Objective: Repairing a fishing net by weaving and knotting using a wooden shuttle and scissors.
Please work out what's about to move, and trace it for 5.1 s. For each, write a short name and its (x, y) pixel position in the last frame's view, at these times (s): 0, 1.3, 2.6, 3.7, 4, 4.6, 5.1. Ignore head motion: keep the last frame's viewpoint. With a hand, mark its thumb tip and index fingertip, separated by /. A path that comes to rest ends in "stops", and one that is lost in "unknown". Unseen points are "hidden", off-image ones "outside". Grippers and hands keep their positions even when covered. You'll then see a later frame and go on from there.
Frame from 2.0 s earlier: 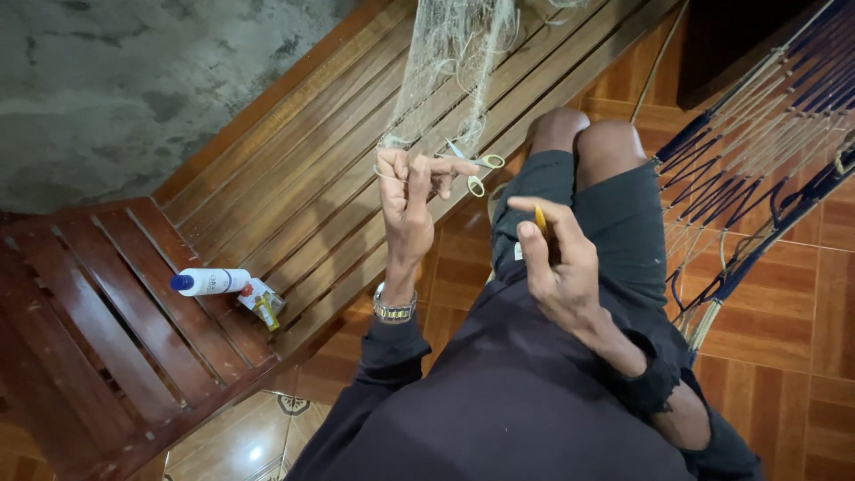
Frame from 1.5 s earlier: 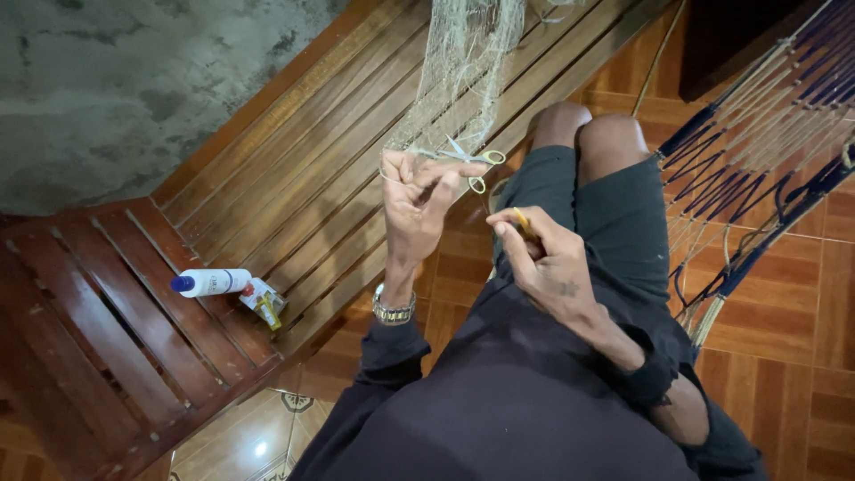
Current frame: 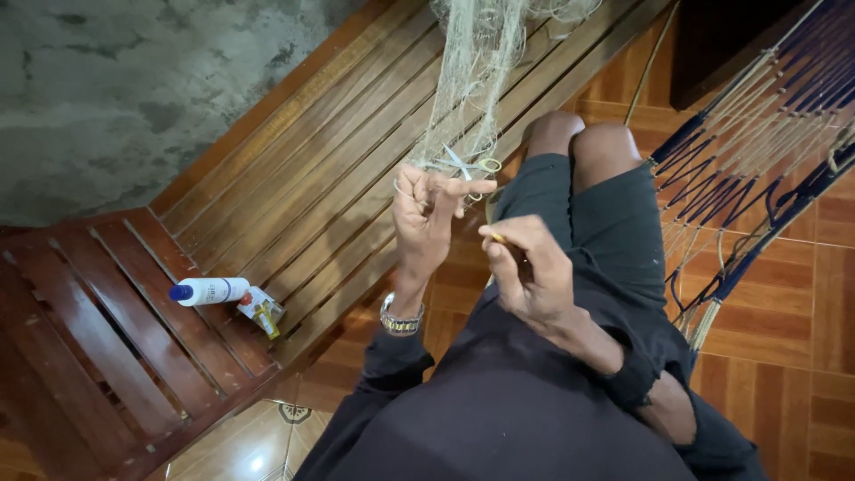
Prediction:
yellow wooden netting shuttle: (501, 240) (469, 271) (505, 242) (524, 234) (518, 235) (513, 225) (511, 231)
white mesh fishing net: (474, 77) (468, 77) (471, 79) (421, 81) (417, 88) stops
left hand: (457, 179)/(447, 195) (456, 177)/(429, 192) (467, 180)/(438, 197) (423, 163)/(377, 178) (418, 167)/(375, 181) (414, 166)/(371, 181) (427, 164)/(374, 179)
right hand: (492, 245)/(481, 226) (470, 278)/(454, 263) (511, 246)/(488, 229) (524, 251)/(517, 192) (519, 255)/(517, 195) (516, 233)/(508, 194) (519, 236)/(499, 210)

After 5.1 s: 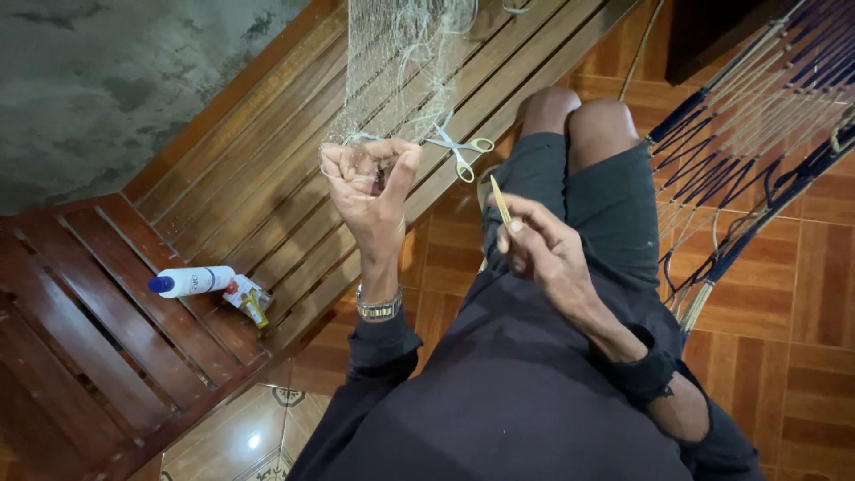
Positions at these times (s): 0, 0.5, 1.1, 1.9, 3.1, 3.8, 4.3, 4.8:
yellow wooden netting shuttle: (506, 218) (503, 241) (605, 180) (521, 204) (513, 218) (518, 224) (525, 212) (529, 205)
white mesh fishing net: (399, 67) (419, 63) (453, 64) (412, 68) (403, 72) (400, 81) (400, 82) (405, 85)
left hand: (418, 148)/(360, 165) (431, 143)/(386, 161) (444, 152)/(414, 170) (405, 148)/(371, 174) (391, 156)/(358, 182) (392, 156)/(363, 184) (396, 168)/(366, 191) (396, 178)/(360, 198)
right hand: (515, 223)/(494, 196) (496, 243)/(504, 271) (591, 187)/(579, 179) (526, 208)/(515, 186) (516, 237)/(499, 223) (521, 239)/(491, 224) (530, 227)/(506, 215) (529, 223)/(515, 211)

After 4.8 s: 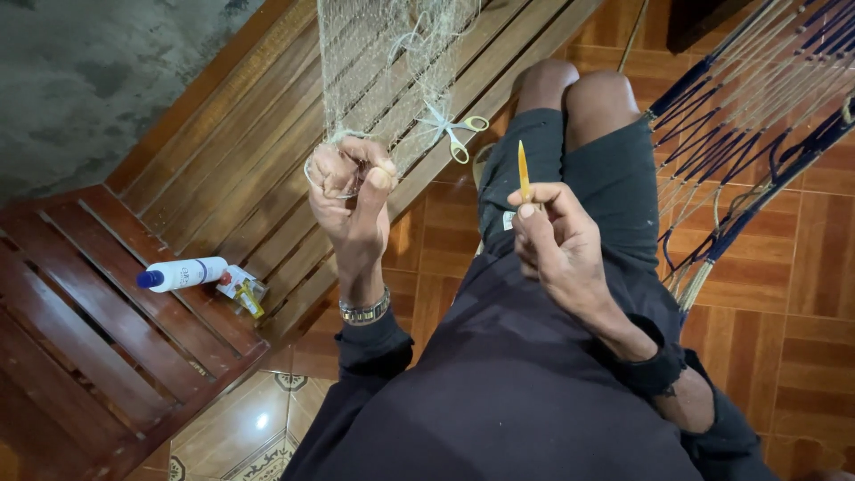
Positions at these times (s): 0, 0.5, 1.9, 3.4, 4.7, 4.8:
yellow wooden netting shuttle: (525, 191) (515, 189) (518, 209) (491, 198) (496, 188) (495, 188)
white mesh fishing net: (387, 67) (392, 61) (435, 20) (556, 52) stops
left hand: (383, 168)/(346, 191) (404, 158)/(370, 174) (380, 96)/(361, 60) (484, 211)/(500, 207) (493, 210)/(492, 193) (491, 207)/(488, 192)
right hand: (526, 210)/(511, 198) (513, 208)/(508, 190) (530, 218)/(508, 229) (519, 183)/(538, 140) (523, 200)/(519, 199) (521, 201)/(523, 197)

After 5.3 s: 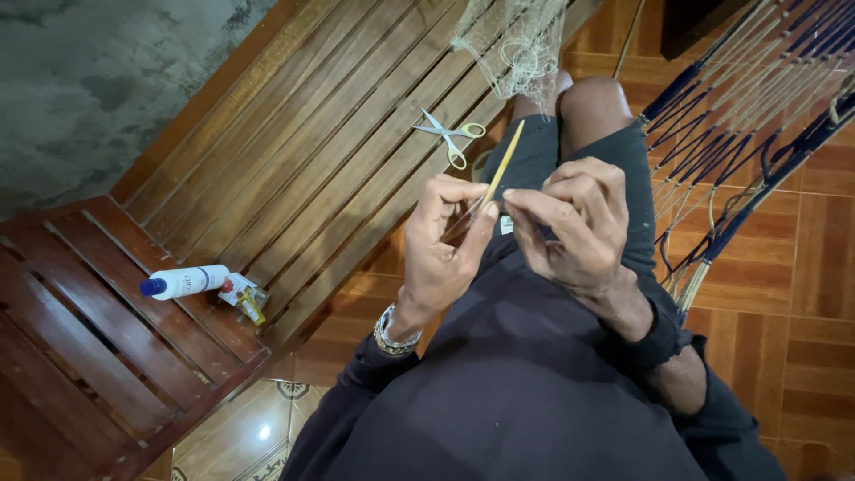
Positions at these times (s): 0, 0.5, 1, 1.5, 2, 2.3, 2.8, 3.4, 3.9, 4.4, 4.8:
yellow wooden netting shuttle: (492, 187) (498, 191) (502, 196) (503, 200) (373, 151) (322, 164) (457, 182) (546, 193) (578, 299) (568, 319) (634, 283)
white mesh fishing net: (517, 47) (517, 47) (517, 47) (517, 47) (517, 47) (517, 47) (517, 47) (517, 47) (517, 47) (517, 47) outside
left hand: (486, 205)/(481, 190) (492, 214)/(486, 201) (492, 216)/(490, 206) (496, 218)/(492, 210) (402, 172)/(421, 180) (328, 179)/(348, 172) (428, 202)/(418, 147) (483, 225)/(464, 164) (471, 73)/(520, 81) outside (354, 98)/(375, 93)
right hand: (515, 192)/(513, 191) (525, 173)/(518, 166) (532, 172)/(527, 169) (525, 177)/(522, 172) (517, 193)/(521, 190) (530, 169)/(530, 169) (520, 214)/(511, 162) (525, 211)/(514, 211) (569, 303)/(577, 301) (548, 308)/(584, 321) (627, 275)/(592, 288)

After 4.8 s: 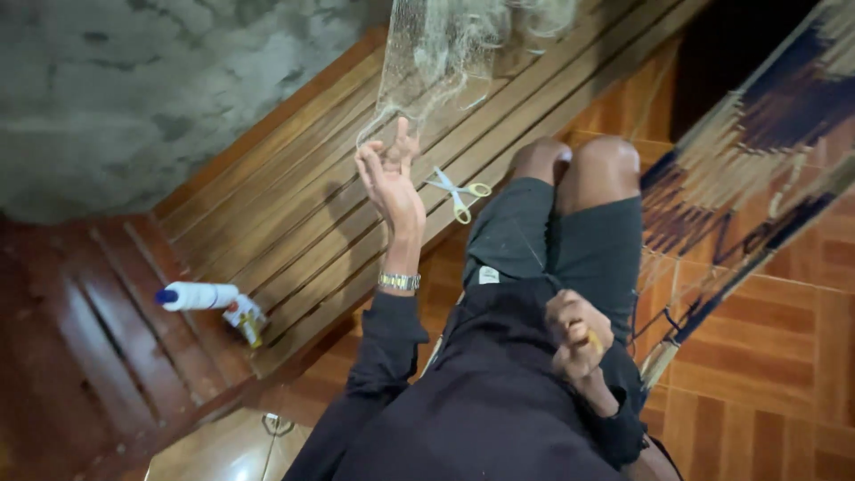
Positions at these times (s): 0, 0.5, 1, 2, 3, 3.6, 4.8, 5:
yellow wooden netting shuttle: (592, 339) (504, 183) (556, 200) (564, 231) (566, 218) (560, 210) (709, 362) (721, 393)
white mesh fishing net: (444, 53) (436, 56) (508, 82) (462, 128) (454, 113) (464, 117) (356, 152) (379, 143)
left hand: (362, 149)/(381, 147) (351, 170)/(338, 140) (419, 175)/(486, 178) (375, 188)/(410, 182) (397, 192)/(408, 202) (405, 206)/(420, 211) (378, 204)/(392, 211) (390, 199)/(394, 208)
right hand: (583, 330)/(556, 341) (485, 178)/(454, 201) (512, 192)/(495, 189) (539, 207)/(521, 196) (541, 197)/(522, 189) (537, 189)/(518, 184) (687, 329)/(660, 337) (677, 337)/(647, 343)

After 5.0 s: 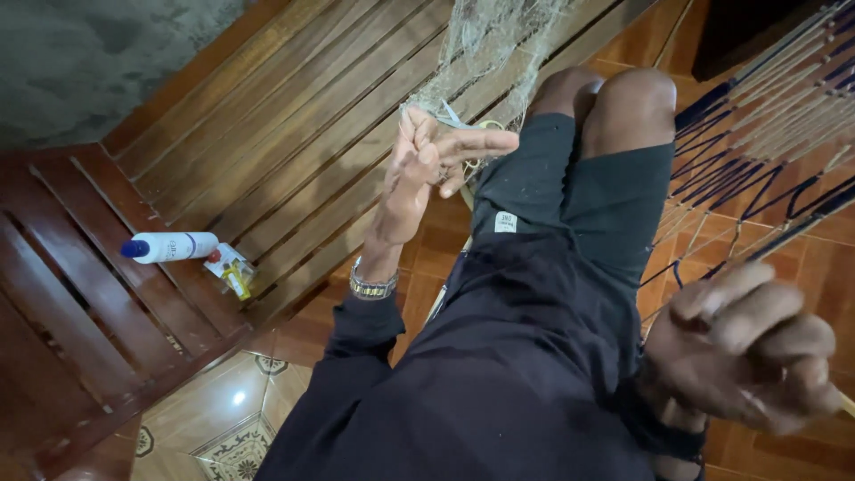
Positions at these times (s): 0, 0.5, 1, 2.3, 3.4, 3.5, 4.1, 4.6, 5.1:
yellow wooden netting shuttle: (842, 398) hidden hidden (554, 272) (461, 303) (458, 300) (444, 290) (440, 299) (455, 298)
white mesh fishing net: (489, 59) (468, 40) (443, 28) (473, 24) (481, 23) (480, 23) (469, 22) (452, 18) (461, 18)
left hand: (430, 143)/(426, 153) (409, 129)/(420, 133) (386, 125)/(391, 124) (417, 103)/(413, 120) (418, 112)/(417, 127) (420, 111)/(416, 129) (417, 120)/(416, 134) (423, 113)/(399, 122) (440, 121)/(406, 128)
right hand: (791, 330)/(734, 328) (607, 265)/(578, 276) (601, 294)/(592, 316) (519, 261)/(484, 253) (444, 275)/(420, 256) (442, 274)/(420, 255) (423, 265)/(406, 254) (418, 273)/(402, 259) (435, 267)/(409, 251)

